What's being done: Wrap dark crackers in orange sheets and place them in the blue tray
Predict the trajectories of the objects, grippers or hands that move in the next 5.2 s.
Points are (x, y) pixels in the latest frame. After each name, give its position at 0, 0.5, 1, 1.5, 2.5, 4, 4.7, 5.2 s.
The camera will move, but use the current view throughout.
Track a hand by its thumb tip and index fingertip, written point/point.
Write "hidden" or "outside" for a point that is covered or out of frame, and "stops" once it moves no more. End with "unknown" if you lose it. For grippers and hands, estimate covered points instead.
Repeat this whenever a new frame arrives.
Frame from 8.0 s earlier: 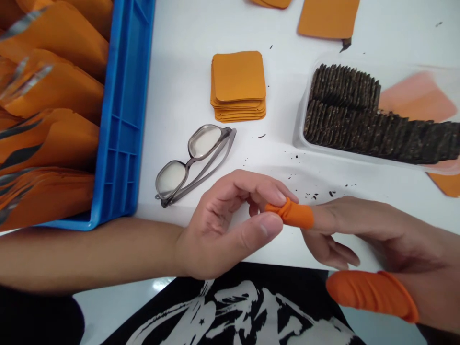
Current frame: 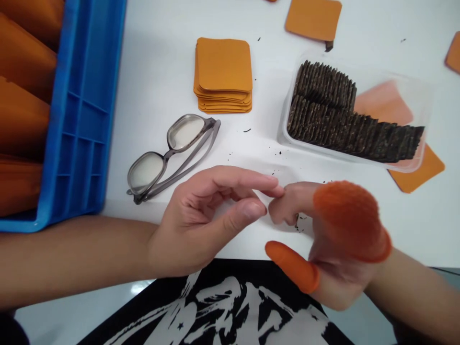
orange rubber finger cot: (286, 211) (287, 231) (299, 226) (288, 216) (307, 208) (268, 206) (269, 197) (262, 219)
left hand: (263, 213)/(287, 189) (286, 251)/(292, 199) (276, 241)/(269, 235) (275, 237)/(290, 203) (272, 208)/(297, 202) (251, 186)/(257, 198) (242, 186)/(255, 196) (280, 253)/(296, 187)

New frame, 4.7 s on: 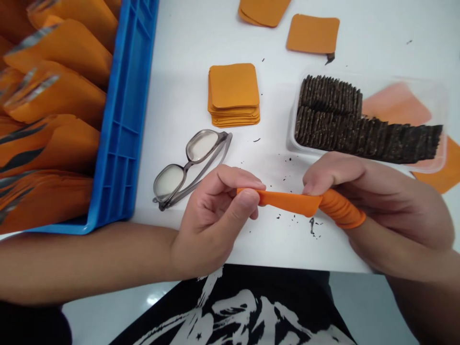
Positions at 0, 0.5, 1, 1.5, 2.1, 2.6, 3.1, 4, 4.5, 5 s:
orange rubber finger cot: (282, 200) (276, 221) (270, 208) (259, 211) (264, 206) (258, 212) (265, 205) (268, 218) (275, 223) (271, 223)
left hand: (256, 190)/(268, 199) (296, 255)/(306, 190) (282, 211)/(306, 203) (291, 228)/(277, 219) (291, 227)/(292, 204) (293, 235)/(318, 208) (293, 230)/(310, 180) (294, 254)/(296, 211) (298, 244)/(314, 228) (300, 255)/(315, 223)
right hand: (317, 206)/(310, 202) (303, 219)/(299, 213) (336, 190)/(317, 175) (329, 212)/(286, 211) (373, 242)/(284, 210) (354, 269)/(287, 249) unknown

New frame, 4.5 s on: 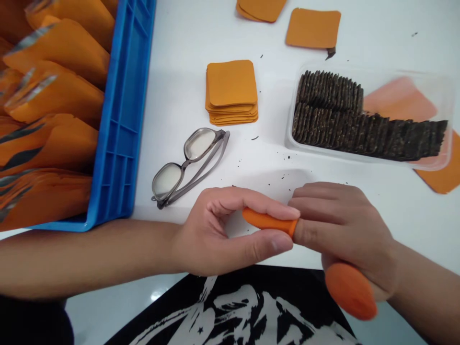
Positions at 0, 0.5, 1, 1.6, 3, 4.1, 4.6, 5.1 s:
orange rubber finger cot: (270, 221) (268, 221) (291, 206) (274, 199) (274, 194) (274, 189) (267, 188) (261, 176)
left hand: (292, 243)/(308, 227) (295, 254)/(310, 222) (273, 206)/(305, 198) (257, 187)/(273, 199) (249, 181)/(270, 196) (249, 178)/(261, 200) (240, 174)/(259, 190) (249, 180)/(259, 187)

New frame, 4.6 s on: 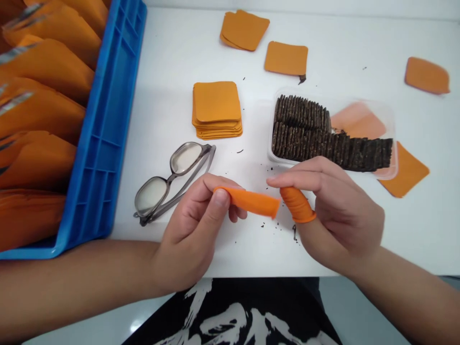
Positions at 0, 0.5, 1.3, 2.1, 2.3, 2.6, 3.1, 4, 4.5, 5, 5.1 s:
orange rubber finger cot: (249, 201) (243, 190) (225, 188) (214, 210) (215, 219) (227, 202) (241, 213) (232, 183) (254, 194) (258, 202) (271, 206)
left hand: (224, 189)/(243, 204) (232, 195)/(243, 201) (249, 212)/(239, 191) (256, 238)/(270, 210) (264, 255)/(285, 221) (242, 230)/(258, 203) (270, 262)/(290, 224) (295, 278)/(311, 195) (289, 239)/(313, 204) (286, 230)/(316, 210) (271, 223)/(298, 193)
right hand: (290, 194)/(270, 188) (282, 225)/(271, 199) (265, 262)/(245, 196) (270, 294)/(247, 227) (276, 320)/(241, 249) (262, 310)/(243, 284) (259, 305)/(218, 224) (260, 251)/(251, 247) (262, 240)/(225, 227) (266, 232)/(236, 210) (274, 238)/(242, 210)

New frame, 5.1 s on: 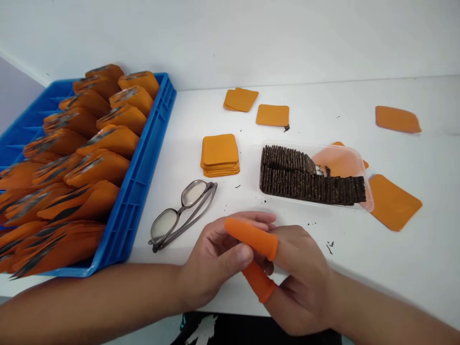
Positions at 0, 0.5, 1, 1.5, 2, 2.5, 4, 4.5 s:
orange rubber finger cot: (252, 237) (245, 242) (250, 234) (259, 233) (255, 237) (246, 241) (248, 239) (247, 246)
left hand: (250, 250)/(271, 226) (269, 263)/(270, 230) (247, 238)/(263, 223) (234, 223)/(256, 221) (260, 261)/(266, 234) (266, 261)/(269, 238) (260, 256)/(267, 236) (268, 272)/(271, 245)
right hand: (259, 267)/(227, 239) (259, 267)/(232, 269) (258, 272)/(257, 274) (260, 264)/(261, 268) (266, 263)/(243, 258) (257, 281)/(255, 283) (254, 281)/(244, 276) (260, 278)/(274, 291)

